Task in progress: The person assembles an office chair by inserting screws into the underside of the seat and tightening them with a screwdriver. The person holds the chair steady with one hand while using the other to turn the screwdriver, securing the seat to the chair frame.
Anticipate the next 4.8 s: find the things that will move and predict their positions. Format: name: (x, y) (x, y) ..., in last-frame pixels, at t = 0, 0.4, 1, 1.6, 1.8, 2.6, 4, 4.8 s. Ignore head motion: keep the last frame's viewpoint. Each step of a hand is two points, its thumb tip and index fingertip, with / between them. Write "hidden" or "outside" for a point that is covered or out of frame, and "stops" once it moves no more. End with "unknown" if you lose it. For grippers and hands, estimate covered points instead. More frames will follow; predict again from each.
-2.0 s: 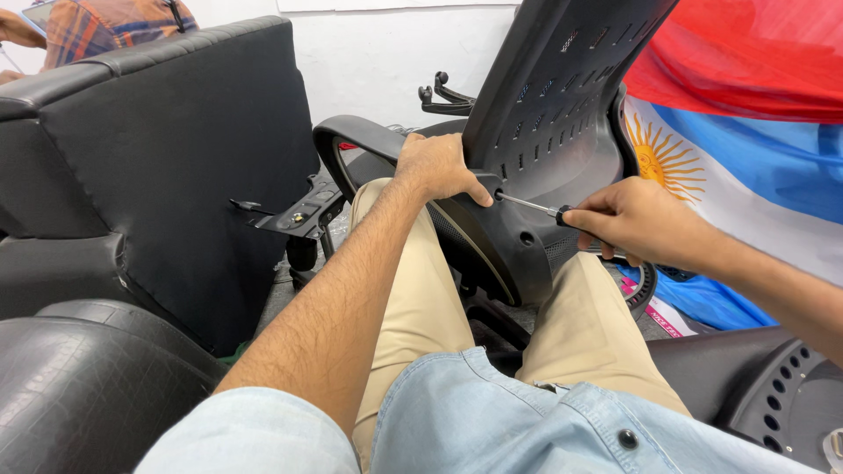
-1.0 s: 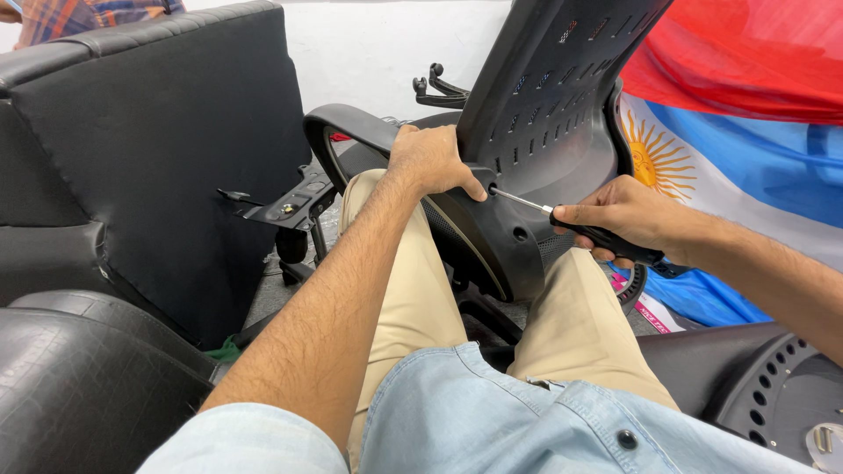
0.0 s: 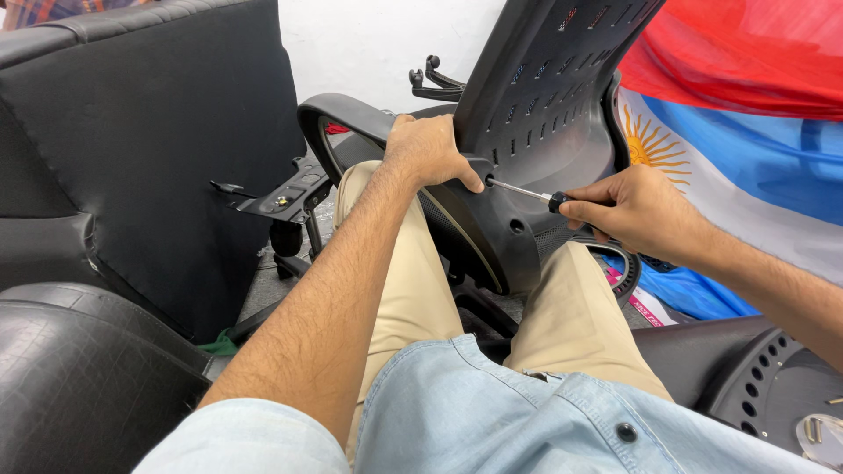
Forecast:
black office chair: (540, 125) (534, 133) (484, 133) (457, 129) (451, 131) (445, 124) (457, 125) (463, 126)
black-handled screwdriver: (562, 203) (558, 215) (704, 181) (638, 213) (617, 218) (593, 226) (605, 202) (810, 400)
left hand: (474, 200)/(454, 148) (470, 187)/(453, 131) (401, 170)/(384, 123) (559, 225)/(502, 224) (531, 201)/(504, 226) (489, 191)/(463, 234) (528, 197)/(491, 228) (536, 194)/(507, 226)
right hand: (563, 209)/(564, 210) (565, 216)/(560, 228) (665, 186)/(665, 182) (609, 164)/(619, 173) (596, 170)/(604, 183) (576, 166)/(584, 183) (590, 139)/(604, 158) (787, 389)/(804, 395)

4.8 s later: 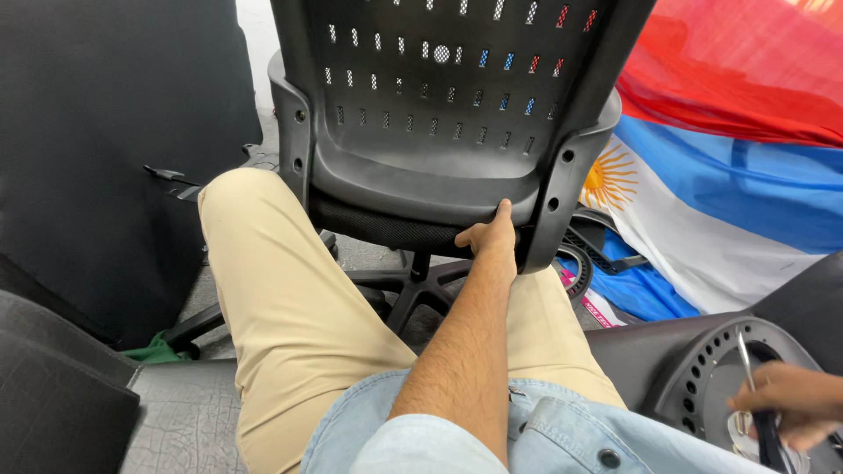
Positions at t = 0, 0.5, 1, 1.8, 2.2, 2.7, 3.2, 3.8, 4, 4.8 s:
black-handled screwdriver: (761, 413) (701, 421) stops
brass screw: hidden hidden hidden (785, 401) (776, 338) (685, 252) (580, 153) (569, 153) (566, 154) (568, 145)
right hand: (728, 400)/(742, 406) (778, 451)/(779, 444) (746, 422)/(756, 426) (760, 382)/(763, 388) (770, 341)/(779, 339) (717, 243)/(714, 234) (582, 162)/(590, 158) (567, 154)/(581, 151) (572, 156)/(576, 152) (572, 152)/(578, 145)

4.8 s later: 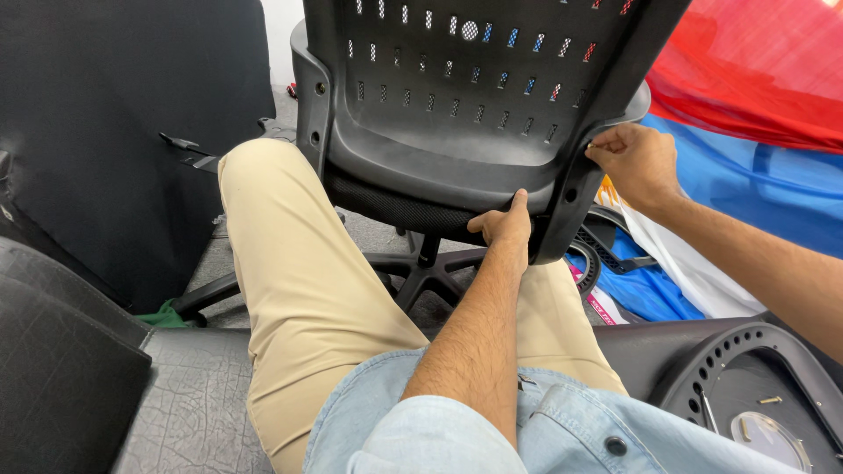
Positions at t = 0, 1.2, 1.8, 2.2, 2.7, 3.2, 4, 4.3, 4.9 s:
black office chair: (458, 108) (466, 113) (486, 104) (510, 83) (558, 61) (569, 54) (581, 46) (581, 47) (548, 57)
brass screw: (589, 145) hidden hidden hidden hidden hidden hidden hidden (754, 75)
left hand: (524, 194)/(490, 220) (532, 201)/(503, 224) (551, 191)/(531, 217) (560, 153)/(575, 196) (608, 136)/(608, 195) (629, 137)/(639, 186) (639, 147)/(646, 193) (632, 151)/(638, 195) (571, 141)/(580, 181)
right hand: (593, 153)/(599, 145) (601, 146)/(602, 152) (635, 132)/(644, 134) (679, 96)/(685, 98) (755, 78)/(736, 81) (778, 80)/(749, 83) (784, 87)/(762, 88) (781, 83)/(761, 85) (742, 95)/(736, 101)

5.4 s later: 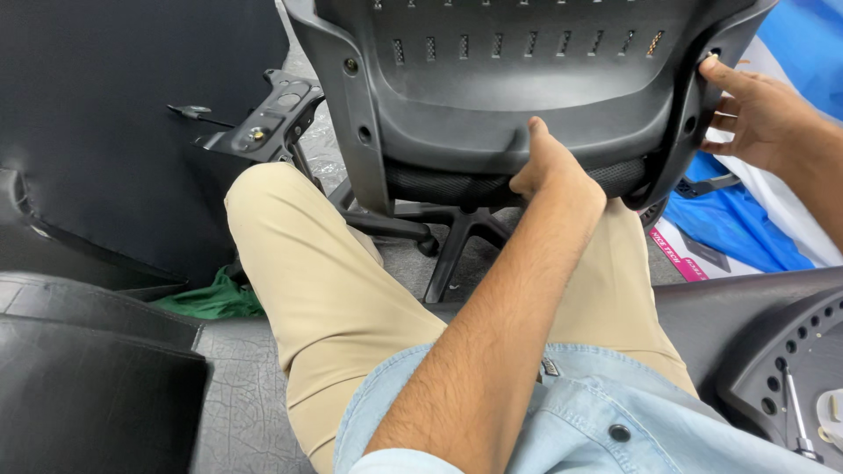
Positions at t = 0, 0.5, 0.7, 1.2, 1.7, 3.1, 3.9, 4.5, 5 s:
black office chair: (520, 45) (508, 49) (507, 61) (487, 77) (493, 84) (496, 99) stops
black-handled screwdriver: (803, 440) (803, 440) (803, 440) (803, 440) (789, 439) (685, 187) (672, 177) (677, 173) (681, 164)
brass screw: (713, 57) (705, 65) (672, 97) (672, 97) (672, 97) (657, 130) (649, 132) stops
left hand: (534, 119)/(533, 175) (508, 133)/(523, 166) (508, 143)/(511, 180) (492, 155)/(507, 173) (495, 167)/(502, 186) (496, 182)/(504, 197) (497, 182)/(505, 197) (500, 183)/(510, 202) (501, 183)/(511, 200)
right hand: (707, 62)/(695, 75) (690, 77)/(688, 89) (675, 96)/(672, 108) (761, 254)/(763, 266) (762, 442)/(771, 454) (673, 171)/(662, 190) (665, 160)/(650, 172) (670, 152)/(663, 176) (683, 151)/(663, 168)

